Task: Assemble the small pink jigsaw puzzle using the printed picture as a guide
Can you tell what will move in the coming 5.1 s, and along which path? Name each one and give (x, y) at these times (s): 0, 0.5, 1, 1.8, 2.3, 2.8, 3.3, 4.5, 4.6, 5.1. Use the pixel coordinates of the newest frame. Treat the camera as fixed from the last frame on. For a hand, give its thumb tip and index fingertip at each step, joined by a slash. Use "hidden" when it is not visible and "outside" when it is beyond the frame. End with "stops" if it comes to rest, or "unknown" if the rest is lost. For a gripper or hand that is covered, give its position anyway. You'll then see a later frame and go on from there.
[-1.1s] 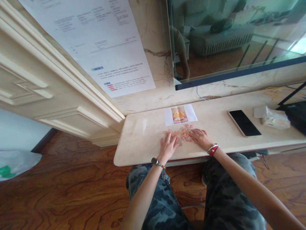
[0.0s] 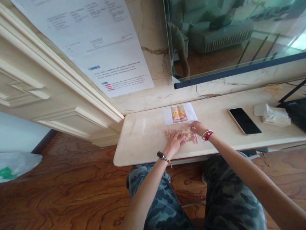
left hand: (185, 142)/(186, 135) (182, 132)/(182, 132) (177, 137)/(178, 137) (184, 141)/(181, 139) (183, 139)/(181, 140) (182, 142)/(181, 142) (181, 143)/(179, 144) (174, 143)/(167, 134) (174, 145)/(168, 136) (176, 141)/(170, 132)
right hand: (191, 129)/(191, 129) (192, 135)/(190, 134) (189, 135)/(190, 136) (184, 133)/(181, 130) (188, 133)/(188, 134) (186, 139)/(186, 141) (194, 142)/(190, 138) (191, 137)/(189, 137) (193, 139)/(190, 136) (189, 138)/(188, 129)

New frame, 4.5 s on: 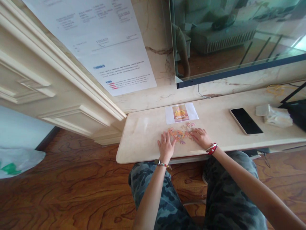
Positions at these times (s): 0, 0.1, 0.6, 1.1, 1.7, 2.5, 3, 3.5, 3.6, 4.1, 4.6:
left hand: (176, 141)/(169, 133) (176, 144)/(169, 135) (178, 140)/(172, 131) (180, 137)/(176, 128) (172, 144)/(170, 136) (173, 147)/(170, 139) (178, 148)/(178, 139) (177, 145)/(181, 139) (177, 145)/(182, 139) (177, 148)/(181, 141) (180, 153)/(185, 145)
right hand: (193, 137)/(191, 136) (195, 138)/(192, 135) (191, 137)/(189, 129) (188, 133)/(187, 125) (199, 140)/(197, 133) (197, 135)/(197, 134) (201, 134)/(201, 134) (183, 145)/(183, 143) (184, 143)/(185, 144) (186, 144)/(187, 144) (188, 144)/(189, 145)

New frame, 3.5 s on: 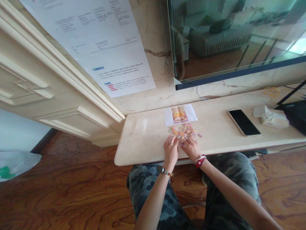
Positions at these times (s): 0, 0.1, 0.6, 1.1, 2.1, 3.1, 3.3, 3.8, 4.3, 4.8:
left hand: (176, 146)/(180, 140) (176, 147)/(181, 141) (176, 150)/(179, 143) (179, 154)/(184, 147) (176, 150)/(178, 142) (188, 151)/(194, 144) (182, 149)/(186, 142) (185, 142)/(185, 139) (186, 142)/(186, 138) (187, 143)/(187, 141)
right hand: (181, 146)/(182, 145) (183, 144)/(184, 145) (185, 145)/(186, 146) (186, 146)/(188, 146) (191, 147)/(190, 144) (195, 148)/(193, 145) (196, 144)/(195, 145) (205, 135)/(205, 134) (193, 136)/(193, 135) (205, 136)/(205, 134)

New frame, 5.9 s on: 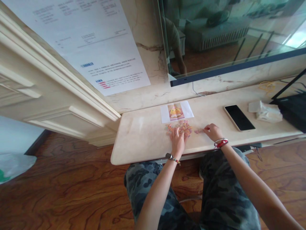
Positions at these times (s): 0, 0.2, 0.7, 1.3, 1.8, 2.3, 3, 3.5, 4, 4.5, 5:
right hand: (204, 130)/(205, 131) (200, 131)/(200, 131) (190, 137)/(188, 134) (199, 132)/(198, 130) (189, 138)/(191, 138) (201, 130)/(202, 128) (188, 136)/(187, 134) (193, 134)/(193, 134) (191, 134)/(193, 132) (194, 133)/(196, 130) (193, 134)/(192, 129)

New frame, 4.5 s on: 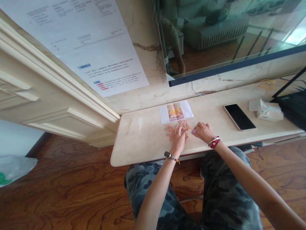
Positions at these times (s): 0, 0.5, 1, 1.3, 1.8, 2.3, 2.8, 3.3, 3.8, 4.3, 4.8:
left hand: (186, 137)/(187, 134) (185, 136)/(184, 134) (189, 137)/(188, 132) (183, 138)/(182, 134) (183, 140)/(184, 137) (182, 142)/(185, 139) (182, 141)/(185, 136) stops
right hand: (193, 132)/(196, 130) (193, 134)/(192, 129) (190, 133)/(191, 135) (202, 127)/(204, 130) (193, 131)/(191, 129) (187, 130)/(187, 130) (190, 131)/(188, 129) (189, 132)/(189, 131) (201, 126)/(202, 126) (197, 126)/(195, 125) (193, 126)/(191, 125)

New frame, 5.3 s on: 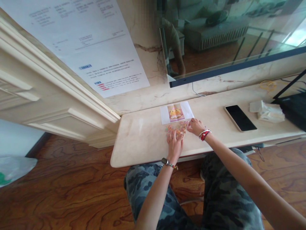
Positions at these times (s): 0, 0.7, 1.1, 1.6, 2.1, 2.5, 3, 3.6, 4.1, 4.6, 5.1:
left hand: (181, 141)/(183, 135) (181, 142)/(182, 136) (179, 142)/(181, 136) (179, 142)/(181, 135) (178, 143)/(180, 135) (179, 142)/(179, 134) (178, 140)/(178, 131) stops
right hand: (187, 128)/(188, 127) (203, 127)/(204, 125) (193, 131)/(192, 130) (187, 130)/(185, 127) (182, 130)/(184, 128) (192, 127)/(194, 126) (194, 128)/(192, 126) (182, 129)/(182, 126) (201, 129)/(202, 127) (189, 125)/(186, 123) (189, 125)/(187, 123)

